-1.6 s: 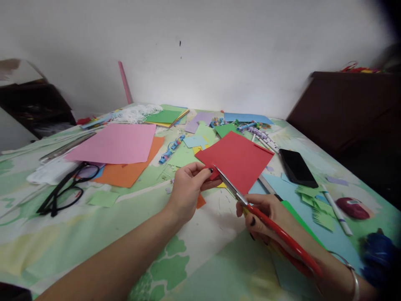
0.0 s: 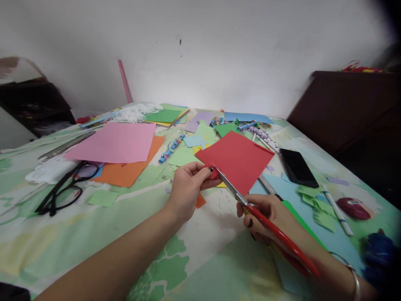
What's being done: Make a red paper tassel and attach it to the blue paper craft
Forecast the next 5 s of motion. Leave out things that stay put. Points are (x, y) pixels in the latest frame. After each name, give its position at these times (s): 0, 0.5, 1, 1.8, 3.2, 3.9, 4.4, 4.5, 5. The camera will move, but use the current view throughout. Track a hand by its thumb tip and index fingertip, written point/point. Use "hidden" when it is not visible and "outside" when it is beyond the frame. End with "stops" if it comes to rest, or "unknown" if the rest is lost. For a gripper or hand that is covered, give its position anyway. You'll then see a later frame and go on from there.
right hand: (236, 223)/(243, 220) (235, 223)/(243, 221) (244, 219)/(240, 220) (238, 220)/(241, 220) (239, 220)/(241, 220) (235, 221)/(240, 220) (236, 218)/(241, 219) (235, 218)/(241, 219) (243, 220)/(240, 220)

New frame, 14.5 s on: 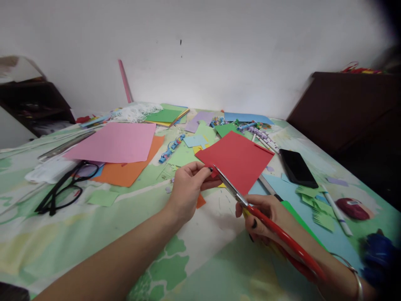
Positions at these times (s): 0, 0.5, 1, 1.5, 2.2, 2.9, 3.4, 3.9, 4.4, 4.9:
right hand: (243, 221)/(239, 220) (242, 222)/(239, 220) (239, 221)/(238, 220) (236, 220)/(239, 220) (236, 221)/(240, 220) (233, 222)/(240, 219) (239, 221)/(240, 220) (244, 223)/(239, 221) (239, 223)/(239, 221) (234, 221)/(240, 220)

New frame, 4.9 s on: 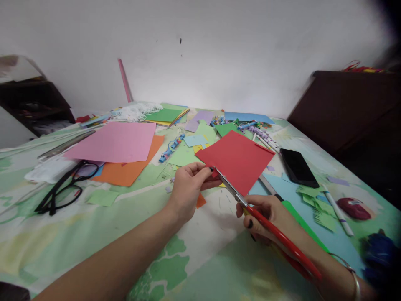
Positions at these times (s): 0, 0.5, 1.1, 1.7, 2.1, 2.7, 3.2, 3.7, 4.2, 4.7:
right hand: (234, 221)/(241, 220) (235, 222)/(241, 220) (237, 220)/(243, 220) (247, 222)/(239, 219) (244, 222)/(238, 218) (238, 219)/(239, 219) (239, 221)/(240, 221) (237, 219)/(241, 219) (245, 225)/(240, 221) (239, 221)/(240, 220)

